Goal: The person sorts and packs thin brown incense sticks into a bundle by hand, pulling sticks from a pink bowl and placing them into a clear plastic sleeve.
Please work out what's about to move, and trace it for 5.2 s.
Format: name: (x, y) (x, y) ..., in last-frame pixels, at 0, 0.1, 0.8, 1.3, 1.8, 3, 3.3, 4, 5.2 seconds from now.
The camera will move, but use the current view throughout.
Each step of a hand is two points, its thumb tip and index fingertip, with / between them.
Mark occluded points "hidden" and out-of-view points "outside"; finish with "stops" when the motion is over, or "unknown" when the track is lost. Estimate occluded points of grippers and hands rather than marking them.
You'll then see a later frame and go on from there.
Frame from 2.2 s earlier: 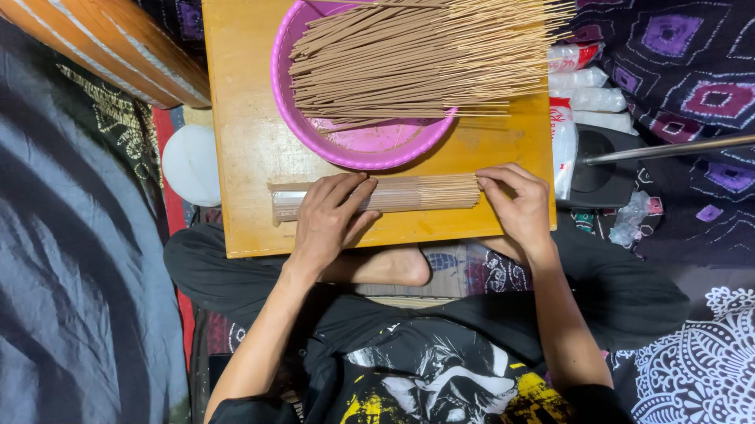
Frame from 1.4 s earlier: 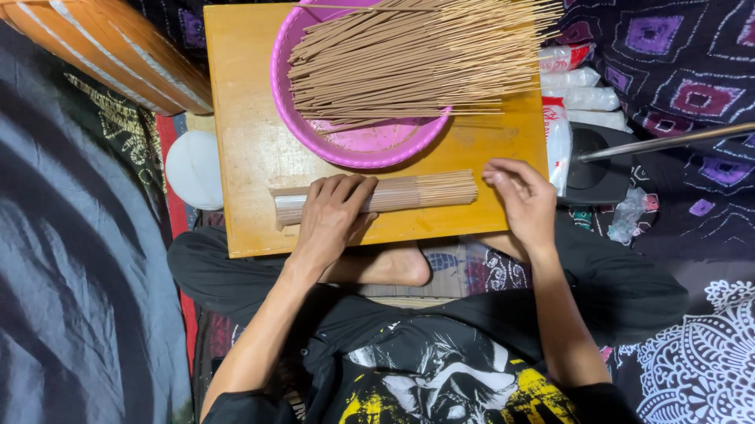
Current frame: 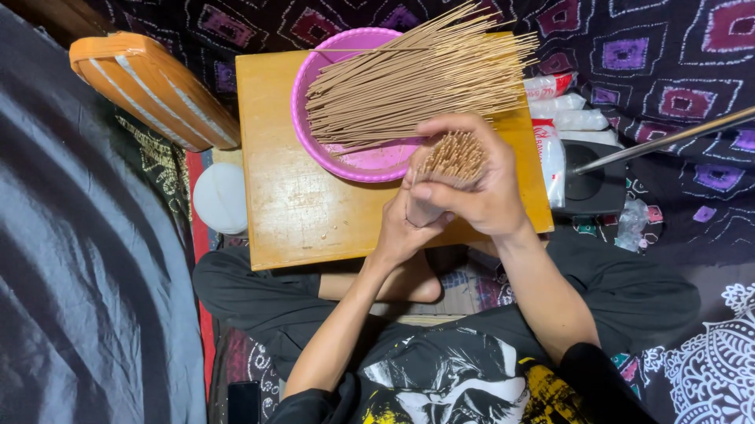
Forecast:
incense stick bundle in clear plastic sleeve: (441, 179) (449, 181) (408, 214) (407, 222) stops
single thin brown incense stick: hidden hidden hidden hidden hidden (406, 152) (363, 153) (407, 152) (390, 136)
left hand: (454, 218)/(427, 168) (452, 218)/(433, 185) (384, 242)/(396, 202) (399, 240)/(404, 210) (405, 222)/(410, 200) (424, 201)/(423, 180) (427, 158)/(419, 143) (336, 143)/(332, 139) (391, 123)/(389, 122)
right hand: (399, 197)/(415, 127) (445, 156)/(458, 103) (478, 191)/(476, 181) (455, 185)/(453, 175) (453, 136)/(450, 133) (453, 151)/(446, 151) (427, 159)/(419, 154) (463, 154)/(458, 151) (410, 179)/(407, 174)

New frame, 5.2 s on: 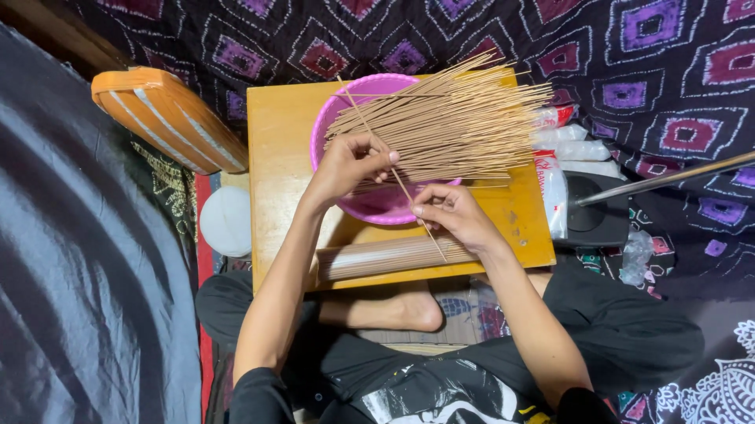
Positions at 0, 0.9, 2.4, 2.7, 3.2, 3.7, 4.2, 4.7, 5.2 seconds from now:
single thin brown incense stick: (393, 170) (395, 164) (464, 155) (465, 161) (470, 157) (454, 141) (471, 158) (434, 183) (468, 174)
left hand: (394, 158)/(392, 157) (311, 124)/(364, 125) (429, 221)/(425, 214) (429, 219)/(430, 217) (430, 221)/(433, 218) (406, 198)/(414, 195) (419, 200)/(420, 196) (391, 219)/(394, 218) (428, 205)/(429, 199)
right hand: (412, 211)/(410, 206) (410, 218)/(407, 211) (422, 206)/(420, 196) (425, 206)/(422, 197) (426, 208)/(422, 199) (413, 191)/(409, 181) (420, 194)/(418, 185) (499, 135)/(495, 129) (428, 199)/(425, 189)

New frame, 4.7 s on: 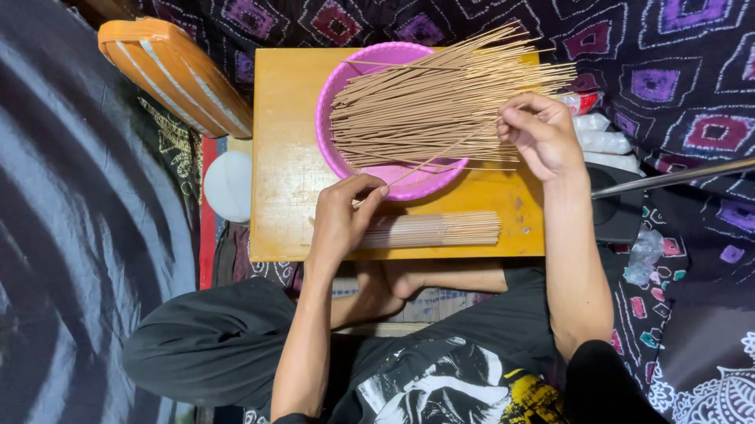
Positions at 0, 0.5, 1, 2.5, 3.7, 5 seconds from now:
single thin brown incense stick: (434, 158) (469, 150) (447, 167) (451, 148) (450, 113) (456, 114)
left hand: (386, 190)/(389, 190) (425, 178)/(427, 173) (402, 195)/(407, 195) (427, 196)/(435, 194) (458, 140)/(466, 137) (470, 163)/(469, 144)
right hand: (508, 113)/(504, 106) (426, 174)/(425, 163) (500, 136)/(501, 127) (493, 115)/(480, 113) (452, 173)/(443, 175) (463, 194)/(460, 193)

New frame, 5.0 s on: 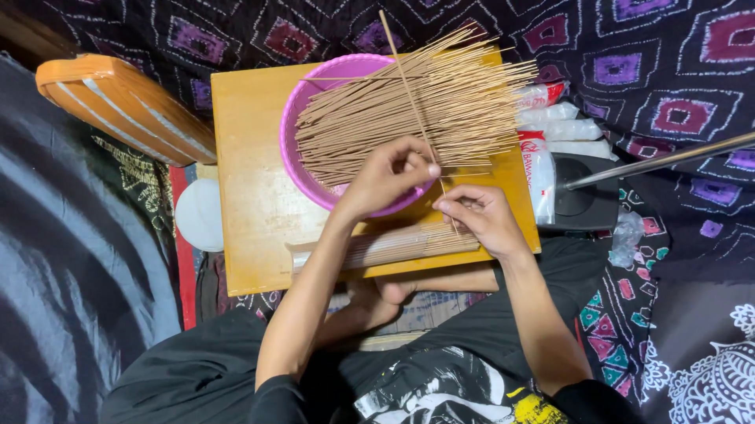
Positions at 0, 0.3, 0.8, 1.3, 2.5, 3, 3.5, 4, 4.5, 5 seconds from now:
single thin brown incense stick: (421, 127) (426, 121) (403, 160) (416, 134) (396, 153) (375, 168) (400, 179) (393, 165) (374, 184) (402, 182)
left hand: (440, 176)/(438, 157) (447, 185)/(443, 184) (391, 116)/(391, 111) (410, 166)/(403, 142) (311, 127)/(314, 132) (437, 193)/(434, 182) (361, 163)/(358, 157) (400, 186)/(387, 166) (425, 198)/(421, 189) (322, 161)/(323, 161)
right hand: (439, 207)/(436, 205) (434, 202)/(429, 202) (424, 235)/(421, 237) (438, 211)/(437, 205) (458, 199)/(453, 192) (443, 199)/(435, 190) (465, 201)/(458, 194) (454, 194)/(451, 184) (441, 206)/(436, 202) (474, 201)/(469, 195)

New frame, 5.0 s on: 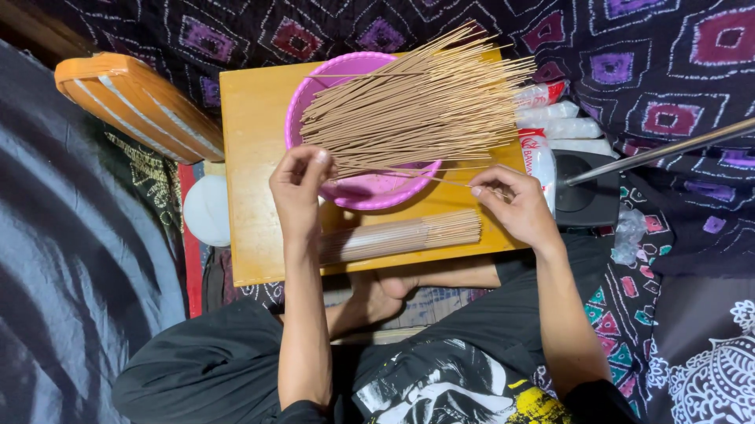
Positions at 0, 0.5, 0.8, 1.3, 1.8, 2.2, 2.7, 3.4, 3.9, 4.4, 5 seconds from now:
single thin brown incense stick: (403, 172) (374, 181) (392, 183) (405, 171) (378, 188) (407, 183) (392, 175) (409, 187) (390, 152) (417, 180) (433, 131)
left hand: (326, 151)/(326, 151) (441, 188)/(435, 178) (394, 180)/(391, 175) (301, 170)/(310, 177) (434, 193)/(430, 184) (345, 180)/(342, 174) (416, 194)/(406, 179) (344, 184)/(340, 179) (438, 209)/(432, 195) (415, 171)/(411, 173) (428, 209)/(422, 190)
right hand: (474, 191)/(469, 185) (440, 194)/(435, 186) (458, 192)/(450, 189) (476, 184)/(468, 181) (447, 196)/(440, 192) (482, 191)/(477, 186) (457, 192)/(454, 186) (485, 194)/(482, 189) (441, 214)/(440, 201) (428, 226)/(426, 220) (422, 191)/(420, 183)

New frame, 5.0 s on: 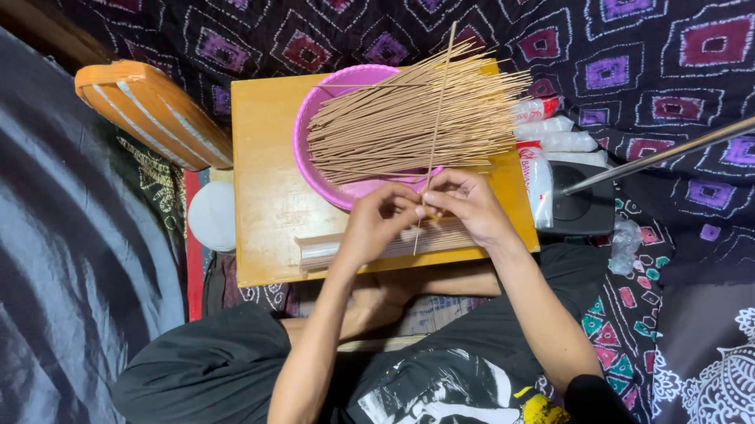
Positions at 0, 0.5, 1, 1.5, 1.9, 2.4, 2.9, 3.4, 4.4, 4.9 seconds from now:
single thin brown incense stick: (434, 141) (422, 151) (426, 178) (410, 169) (413, 181) (405, 179) (408, 184) (403, 179) (416, 185) (408, 183)
left hand: (429, 215)/(424, 197) (415, 216)/(418, 209) (407, 231)/(410, 235) (406, 221)/(415, 218) (409, 226)/(419, 216) (397, 218)/(415, 212) (403, 234)/(418, 231) (399, 217)/(418, 218) (386, 212)/(396, 217) (369, 217)/(377, 220)
right hand: (423, 198)/(422, 191) (406, 192)/(403, 185) (462, 90)/(462, 90) (400, 196)/(397, 191) (414, 161)/(412, 159) (399, 195)/(394, 182) (469, 46)/(460, 50) (399, 175)/(400, 176) (437, 173)/(431, 168) (523, 114)/(518, 109)

